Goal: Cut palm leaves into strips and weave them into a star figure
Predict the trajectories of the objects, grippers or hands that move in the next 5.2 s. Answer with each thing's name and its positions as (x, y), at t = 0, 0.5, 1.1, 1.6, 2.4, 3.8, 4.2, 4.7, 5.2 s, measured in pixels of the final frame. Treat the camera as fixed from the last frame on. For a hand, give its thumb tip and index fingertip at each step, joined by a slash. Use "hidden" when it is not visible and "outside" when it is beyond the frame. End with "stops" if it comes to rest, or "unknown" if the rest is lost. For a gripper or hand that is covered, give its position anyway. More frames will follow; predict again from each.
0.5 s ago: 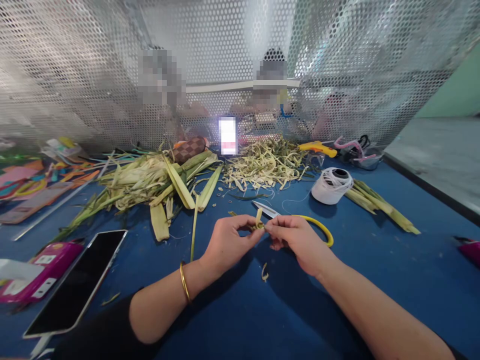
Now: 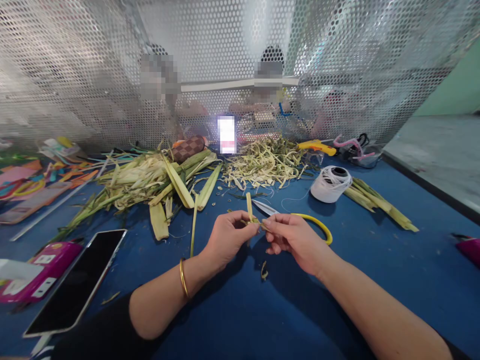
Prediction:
woven palm leaf strip figure: (253, 220) (254, 222) (245, 217) (242, 216) (247, 229) (242, 219) stops
scissors with red and yellow handles: (295, 220) (295, 220) (295, 220) (295, 220) (295, 220) (321, 254) (334, 260) (312, 240) (329, 246)
spool of white thread: (330, 184) (330, 184) (330, 184) (330, 184) (303, 197) (320, 189) stops
left hand: (262, 225)/(260, 227) (265, 226)/(260, 234) (254, 216)/(251, 222) (249, 215)/(249, 218) (255, 230)/(255, 233) (246, 219)/(248, 221) (245, 219)/(247, 220) (246, 220)/(248, 223) (247, 220)/(249, 224)
right hand: (260, 222)/(265, 229) (267, 222)/(266, 230) (290, 200)/(286, 198) (288, 194)/(285, 198) (244, 269)/(246, 271) (327, 270)/(311, 239) (321, 253)/(314, 254) (300, 240)/(302, 240) (269, 231)/(259, 218)

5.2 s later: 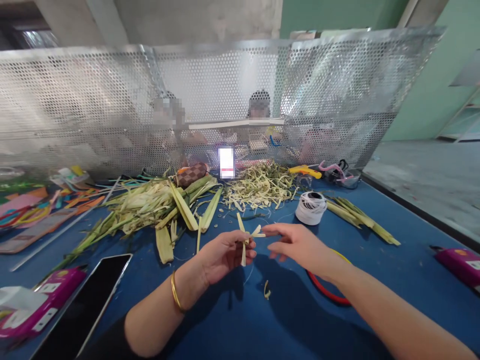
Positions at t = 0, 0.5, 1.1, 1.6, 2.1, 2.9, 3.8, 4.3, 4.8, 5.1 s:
woven palm leaf strip figure: (245, 238) (247, 240) (245, 237) (258, 252) (244, 230) (258, 247) (252, 238) (249, 233) (257, 248) (255, 241)
left hand: (250, 238)/(252, 241) (251, 241)/(255, 246) (254, 236)/(250, 242) (269, 257)/(266, 261) (252, 232)/(251, 239) (270, 253)/(267, 255) (261, 244)/(260, 250) (259, 233)/(255, 237) (267, 252)/(262, 260) (266, 243)/(260, 247)
right hand: (269, 247)/(260, 236) (253, 245)/(258, 249) (262, 240)/(260, 249) (261, 234)/(265, 241) (257, 241)/(255, 250) (262, 234)/(265, 238) (261, 236)/(260, 246) (256, 239)/(259, 250) (261, 236)/(259, 244) (262, 233)/(264, 237)

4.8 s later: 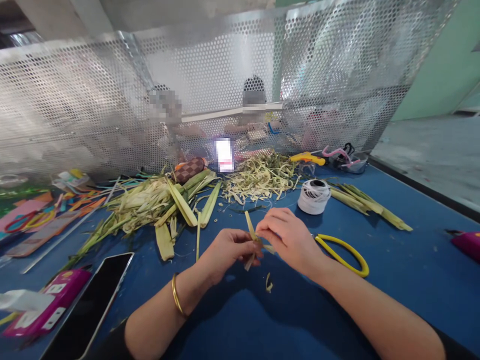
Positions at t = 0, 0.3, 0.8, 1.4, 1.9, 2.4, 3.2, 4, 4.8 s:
woven palm leaf strip figure: (256, 242) (254, 235) (247, 227) (260, 249) (264, 263) (253, 261) (253, 265) (251, 269) (254, 272)
left hand: (266, 246)/(261, 253) (264, 236)/(259, 241) (253, 229)/(252, 232) (255, 255)/(255, 253) (254, 265)/(256, 261) (244, 264)/(248, 254) (237, 268)/(239, 261) (253, 244)/(248, 258) (259, 259)/(259, 263)
right hand: (259, 229)/(258, 237) (261, 226)/(263, 230) (257, 235)/(253, 244) (265, 242)/(265, 251) (264, 249)/(263, 258) (264, 259)/(258, 267) (268, 266)/(259, 271) (259, 263)/(258, 273) (257, 257)/(259, 263)

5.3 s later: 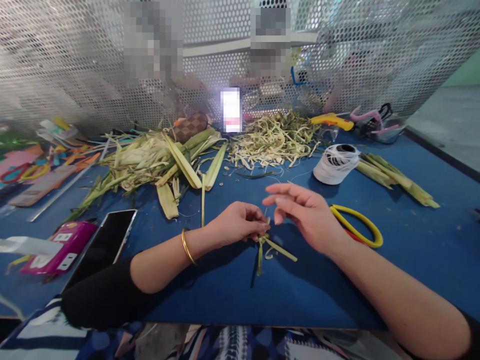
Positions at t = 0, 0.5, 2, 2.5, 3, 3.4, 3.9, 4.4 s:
woven palm leaf strip figure: (263, 238) (263, 235) (261, 222) (260, 221) (260, 221) (259, 219) stops
left hand: (272, 228)/(267, 230) (270, 226)/(264, 226) (271, 218)/(260, 215) (265, 218)/(260, 216) (254, 214)/(258, 215) (255, 205)/(252, 210) (261, 208)/(258, 213) (261, 208)/(260, 213)
right hand: (276, 200)/(268, 193) (267, 222)/(262, 226) (272, 218)/(274, 224) (272, 214)/(259, 203) (271, 216)/(259, 207) (269, 215)/(258, 207) (268, 214)/(256, 209) (267, 212)/(258, 212)

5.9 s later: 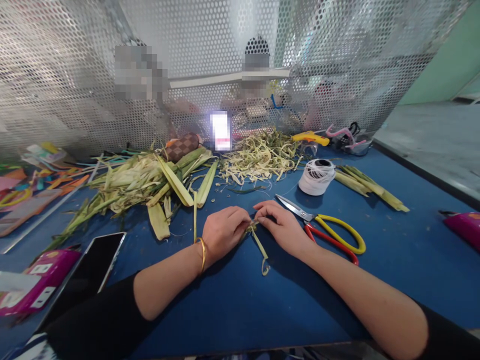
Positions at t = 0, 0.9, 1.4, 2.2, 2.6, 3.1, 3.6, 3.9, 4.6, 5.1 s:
woven palm leaf strip figure: (252, 227) (244, 226) (245, 232) (247, 230) (252, 235) (262, 218) (239, 221) (240, 222) (227, 212) (224, 202)
scissors with red and yellow handles: (322, 227) (322, 227) (322, 227) (322, 227) (322, 227) (322, 227) (322, 227) (322, 227) (317, 227) (312, 223)
left hand: (249, 220)/(249, 226) (243, 215)/(241, 218) (250, 217)/(243, 219) (248, 215)/(243, 217) (249, 215)/(245, 221) (231, 190)/(231, 198) (246, 216)/(242, 216) (249, 219)/(242, 226) (233, 210)/(223, 219) (228, 198)/(222, 207)
right hand: (260, 217)/(258, 224) (256, 227)/(255, 236) (255, 227)/(258, 235) (258, 223)/(256, 229) (255, 223)/(251, 220) (267, 200)/(266, 204) (246, 205)/(248, 207) (256, 204)/(257, 204) (307, 217)/(302, 210) (309, 232)/(300, 213)

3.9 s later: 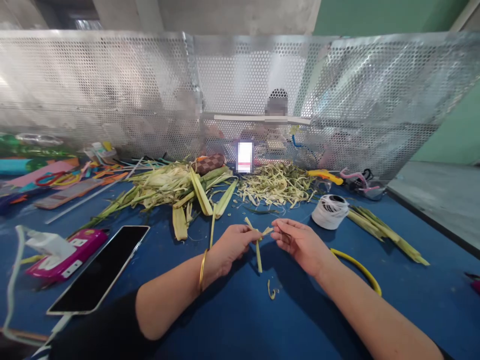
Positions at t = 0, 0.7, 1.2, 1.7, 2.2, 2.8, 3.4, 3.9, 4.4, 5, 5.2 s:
woven palm leaf strip figure: (257, 236) (246, 225) (245, 214) (248, 199) (251, 204) (253, 206) (259, 203) (256, 193) (253, 192) (255, 197) (256, 198)
scissors with red and yellow handles: (339, 263) (330, 261) (325, 254) (303, 228) (296, 238) (290, 240) (308, 225) (306, 225) (306, 227) (303, 229) (302, 229)
left hand: (265, 235)/(258, 240) (251, 224)/(241, 230) (249, 212)/(242, 219) (253, 196)/(245, 203) (255, 199)/(249, 205) (257, 202)/(251, 208) (265, 197)/(257, 198) (261, 194)/(256, 193) (257, 195)/(251, 197) (257, 198)/(255, 200) (259, 199)/(255, 200)
right hand: (274, 222)/(274, 223) (321, 247)/(315, 240) (322, 262)/(313, 242) (292, 222)/(283, 222) (284, 230)/(279, 236) (269, 233)/(274, 239) (292, 221)/(290, 213) (297, 233)/(293, 211) (299, 235)/(295, 210) (295, 237)/(293, 213) (299, 233)/(293, 213)

